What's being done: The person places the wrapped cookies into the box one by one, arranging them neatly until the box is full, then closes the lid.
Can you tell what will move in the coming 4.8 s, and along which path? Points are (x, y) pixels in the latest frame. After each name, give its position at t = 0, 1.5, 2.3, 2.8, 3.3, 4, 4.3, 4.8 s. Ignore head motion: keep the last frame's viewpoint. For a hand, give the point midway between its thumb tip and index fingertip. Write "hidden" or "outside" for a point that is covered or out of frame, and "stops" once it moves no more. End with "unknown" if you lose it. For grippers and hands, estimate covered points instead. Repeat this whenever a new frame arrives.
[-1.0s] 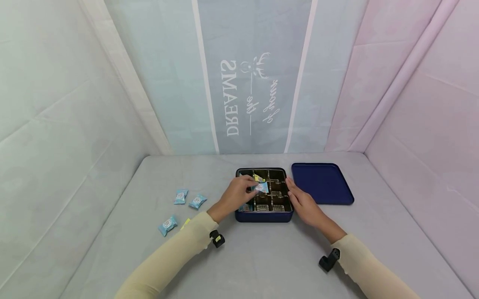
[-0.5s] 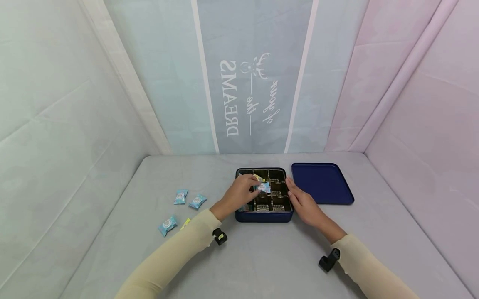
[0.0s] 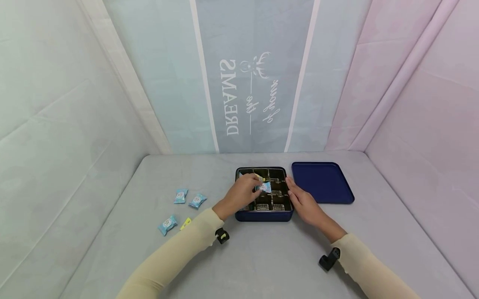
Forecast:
left hand: (267, 189) (270, 194) (266, 191) (257, 188) (248, 192) (241, 197) (235, 197) (230, 198)

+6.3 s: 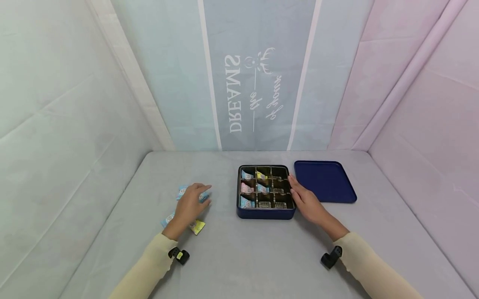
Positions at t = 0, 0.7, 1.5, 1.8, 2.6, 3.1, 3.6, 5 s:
light blue wrapped cookie: (204, 197) (203, 198) (202, 198) (203, 197) (205, 197) (209, 196) (213, 195) (229, 191)
left hand: (213, 196) (211, 200) (204, 200) (205, 199) (208, 200) (211, 200) (215, 199) (231, 195)

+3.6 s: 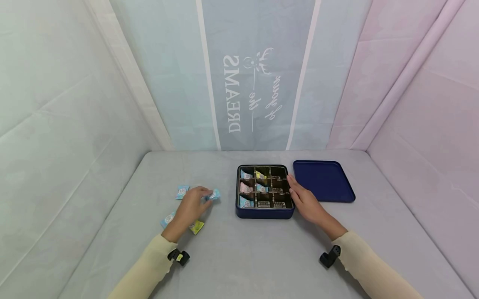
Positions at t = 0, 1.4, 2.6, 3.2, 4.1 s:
light blue wrapped cookie: (213, 195) (228, 192) (251, 194) (259, 197) (266, 200)
left hand: (214, 199) (230, 195) (253, 198) (262, 200) (269, 203)

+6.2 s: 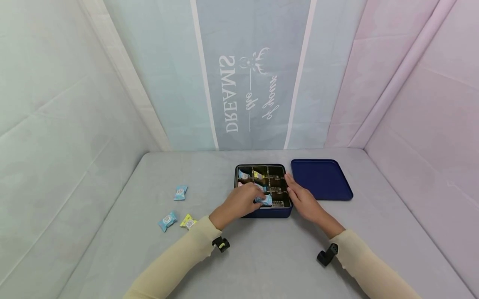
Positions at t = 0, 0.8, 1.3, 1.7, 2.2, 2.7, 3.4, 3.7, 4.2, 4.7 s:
left hand: (268, 204) (268, 206) (267, 206) (270, 204) (268, 198) (263, 199) (255, 200) (252, 204) (245, 207) (239, 208)

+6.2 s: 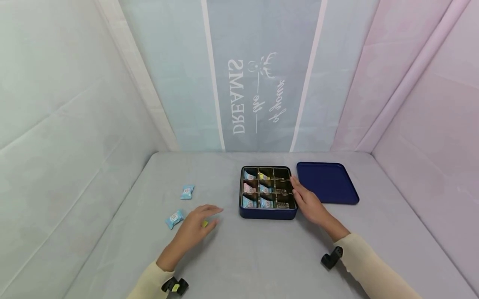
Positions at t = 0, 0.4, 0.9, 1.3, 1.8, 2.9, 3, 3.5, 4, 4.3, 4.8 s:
left hand: (223, 219) (218, 220) (214, 222) (211, 224) (210, 228) (205, 229) (204, 228) (201, 228) (201, 228) (202, 227) (205, 223)

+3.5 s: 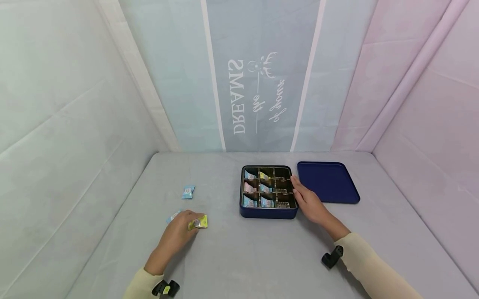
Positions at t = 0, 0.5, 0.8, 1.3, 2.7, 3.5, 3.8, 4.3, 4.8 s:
yellow wrapped cookie: (198, 223) (199, 223) (200, 221) (204, 218) (223, 197) (238, 187) (240, 184) (246, 180) (253, 178)
left hand: (202, 227) (202, 227) (203, 226) (206, 223) (225, 202) (240, 190) (243, 187) (248, 183) (254, 182)

